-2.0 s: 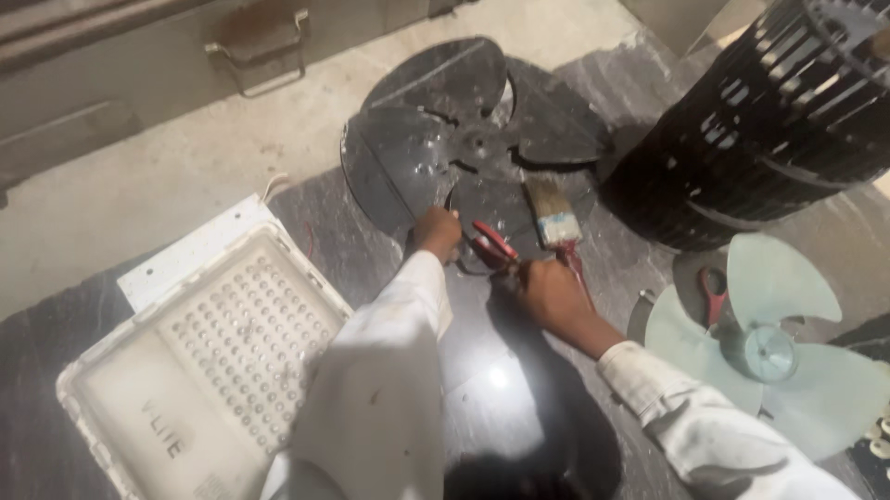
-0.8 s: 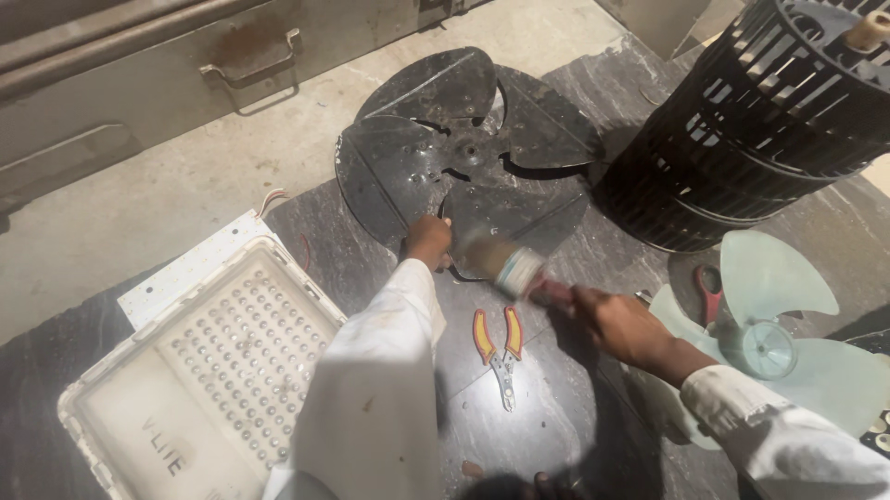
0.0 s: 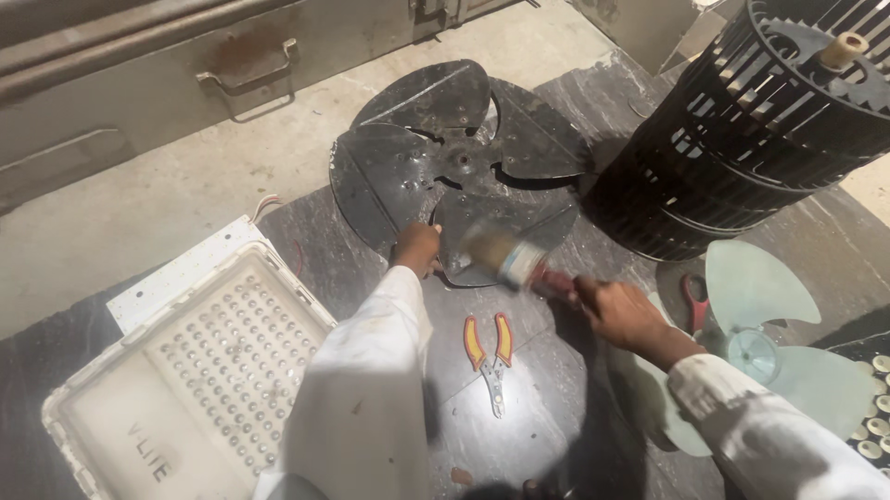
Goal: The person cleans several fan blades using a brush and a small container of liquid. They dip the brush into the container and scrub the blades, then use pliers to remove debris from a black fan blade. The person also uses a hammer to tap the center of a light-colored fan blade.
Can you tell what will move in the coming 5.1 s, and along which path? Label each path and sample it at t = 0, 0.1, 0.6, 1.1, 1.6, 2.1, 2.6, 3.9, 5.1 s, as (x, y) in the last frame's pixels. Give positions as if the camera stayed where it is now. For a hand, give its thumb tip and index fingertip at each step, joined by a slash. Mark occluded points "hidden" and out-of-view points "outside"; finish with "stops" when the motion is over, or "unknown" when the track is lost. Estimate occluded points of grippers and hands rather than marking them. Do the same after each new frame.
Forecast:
red-handled paintbrush: (531, 269) (534, 267) (527, 259) (510, 266) (508, 272) (565, 322) (552, 318) (506, 234) (501, 185)
left hand: (443, 219)/(439, 243) (445, 220)/(438, 246) (440, 216)/(434, 235) (434, 221)/(431, 242) (401, 231)/(386, 239) (438, 194)/(439, 211) (452, 171)/(456, 197) (391, 211)/(383, 226) (422, 231)/(403, 233)
right hand: (570, 301)/(580, 295) (576, 298)/(583, 291) (562, 303)/(575, 297) (548, 312)/(561, 311) (547, 308)/(560, 300) (608, 313)/(600, 294) (567, 302)/(566, 290) (491, 215)/(503, 214) (513, 195)/(506, 194)

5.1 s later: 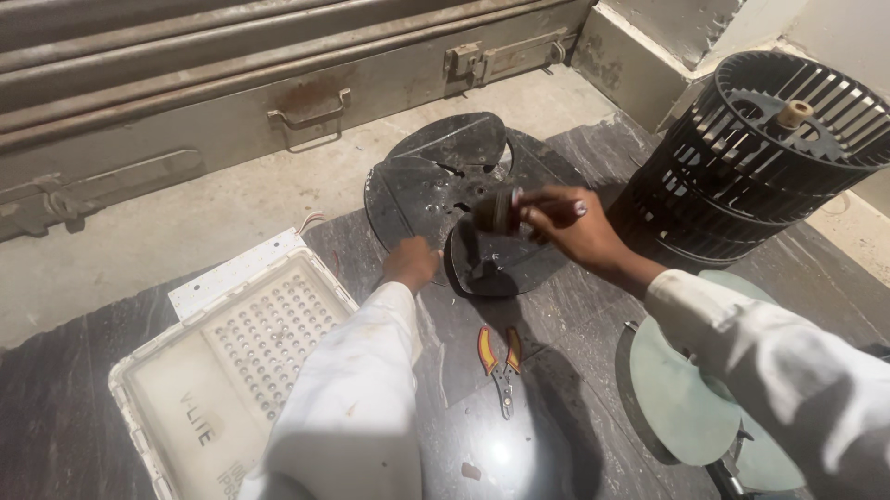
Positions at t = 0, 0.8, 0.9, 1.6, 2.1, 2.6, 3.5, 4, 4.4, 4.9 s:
red-handled paintbrush: (517, 210) (516, 269) (520, 253) (518, 243) (488, 227) (503, 257) (506, 256) (530, 202) (501, 259) (454, 267)
left hand: (445, 251)/(427, 253) (431, 260)/(415, 261) (433, 259)/(415, 262) (441, 258)/(424, 263) (414, 250)/(399, 255) (412, 260)/(397, 264) (421, 255)/(408, 256) (427, 250)/(413, 253) (449, 217)/(443, 233) (393, 200)/(387, 221)
right hand: (527, 217)/(521, 217) (520, 254)/(514, 257) (523, 243)/(521, 246) (518, 236)/(518, 244) (483, 220)/(491, 236) (501, 245)/(502, 252) (500, 245)/(508, 253) (529, 207)/(520, 190) (501, 260)/(507, 259) (480, 289)/(466, 293)

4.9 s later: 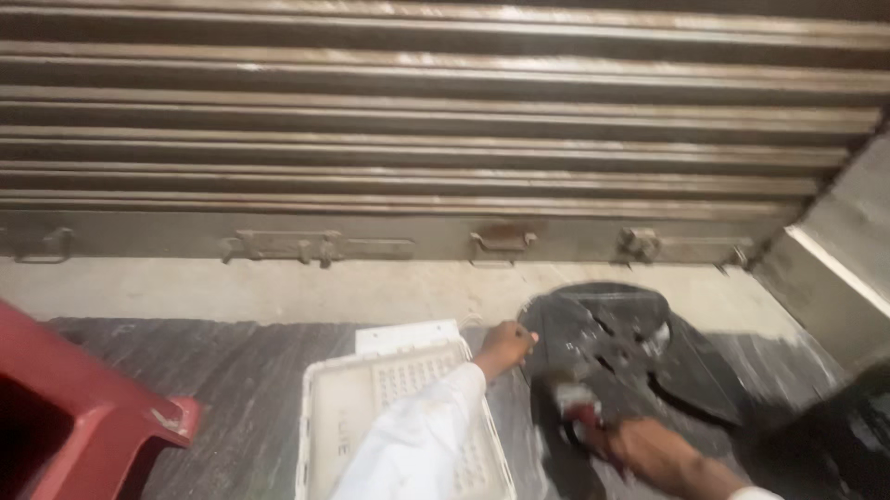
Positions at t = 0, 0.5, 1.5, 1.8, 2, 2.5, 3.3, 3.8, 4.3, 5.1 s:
red-handled paintbrush: (581, 411) (562, 405) (616, 422) (595, 425) (600, 423) (575, 442) (588, 447) outside outside outside
left hand: (548, 329)/(536, 344) (518, 336)/(501, 334) (532, 360)/(517, 357) (544, 361)/(534, 353) (541, 368)/(524, 366) (549, 409)/(548, 399) (541, 401)/(550, 361) (610, 478)/(642, 465) outside outside
right hand: (602, 445)/(585, 442) (584, 441)/(567, 422) (621, 455)/(605, 442) (626, 470)/(598, 439) (613, 465)/(605, 450) (594, 486)/(595, 479) outside outside outside outside

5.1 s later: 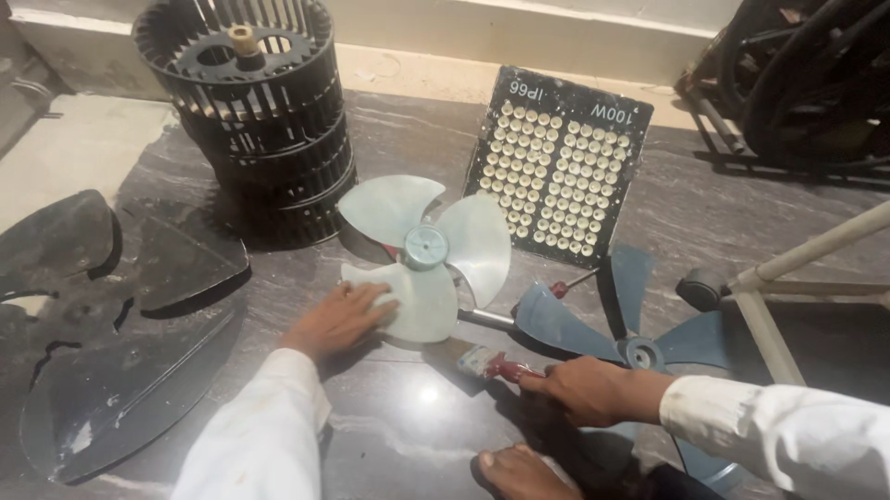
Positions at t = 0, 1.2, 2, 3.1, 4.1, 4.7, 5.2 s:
red-handled paintbrush: (489, 365) (545, 352) (616, 350) (609, 260) (539, 290) (491, 316) (521, 291)
pale green three-blade fan: (426, 247) (426, 247) (426, 247) (426, 247) (426, 247) (421, 244) (444, 233)
left hand: (379, 335)/(395, 301) (416, 356)/(443, 338) (436, 390)/(467, 363) (439, 347)/(446, 288) (456, 320)/(447, 305) (402, 331)/(416, 339) (433, 319)/(435, 330)
right hand: (566, 415)/(514, 375) (591, 352)/(590, 342) (643, 376)/(667, 378) (632, 307)/(643, 344) (546, 322)/(547, 328) (518, 357)/(520, 357) (545, 341)/(540, 341)

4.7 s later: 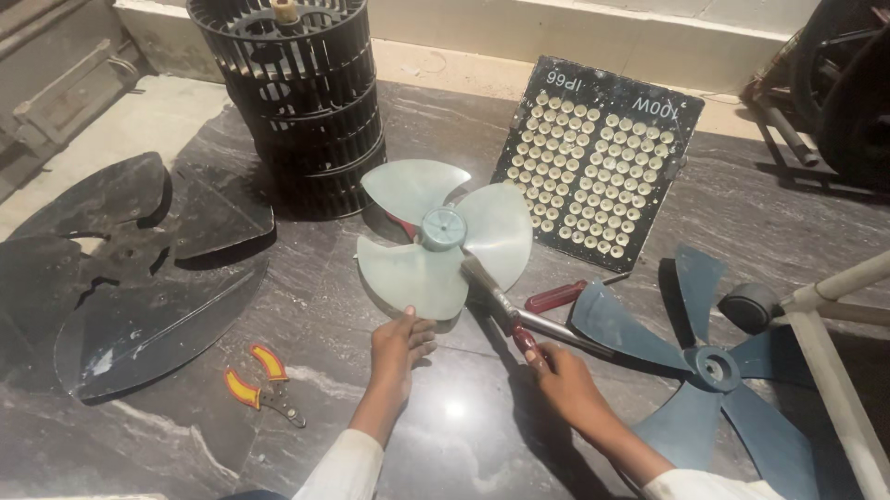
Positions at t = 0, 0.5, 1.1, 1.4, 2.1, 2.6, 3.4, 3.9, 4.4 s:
red-handled paintbrush: (506, 310) (538, 284) (650, 343) (722, 248) (584, 282) (598, 324) (598, 316) (543, 367) (560, 367)
pale green three-blade fan: (442, 229) (462, 215) (550, 270) (546, 292) (540, 322) (537, 319) (539, 317) (544, 321) (548, 322)
left hand: (412, 312)/(427, 324) (441, 299)/(442, 312) (458, 378)/(473, 365) (437, 375)/(448, 360) (431, 357)/(451, 371) (428, 351)/(447, 362) stops
right hand: (529, 355)/(533, 357) (558, 337)/(554, 339) (653, 298)/(641, 300) (706, 290)/(712, 288) (646, 279)/(645, 281) (671, 290)/(673, 307) (585, 318)/(583, 313) (519, 364)/(519, 378) (534, 370)/(541, 386)

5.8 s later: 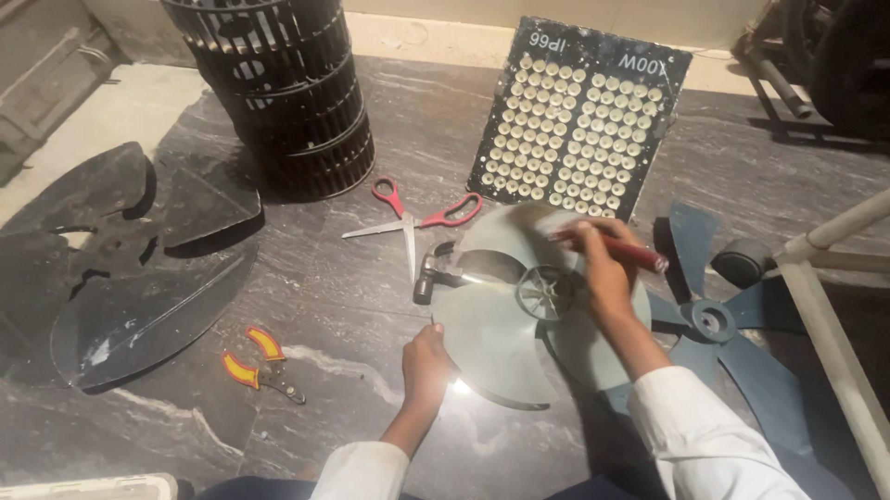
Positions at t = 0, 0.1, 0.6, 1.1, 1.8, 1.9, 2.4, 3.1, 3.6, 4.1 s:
red-handled paintbrush: (573, 236) (587, 241) (590, 241) (586, 251) (581, 229) (586, 240) (573, 214) (587, 223) (586, 238) (586, 243)
pale green three-blade fan: (545, 292) (547, 292) (543, 291) (532, 273) (537, 274) (538, 273) (539, 261) stops
left hand: (438, 326)/(443, 343) (436, 324)/(442, 343) (435, 321)/(446, 339) (433, 321)/(443, 339) (431, 305)/(436, 316) (429, 301)/(435, 312) (429, 276)/(434, 287) (426, 273)/(432, 281) stops
right hand: (582, 229)/(581, 226) (593, 229)/(590, 230) (598, 231)/(589, 228) (580, 260)/(575, 246) (571, 234)/(572, 217) (565, 238)/(575, 228) (577, 224)/(568, 209) (591, 223)/(586, 219) (593, 244)/(589, 237) (581, 242)/(580, 230)

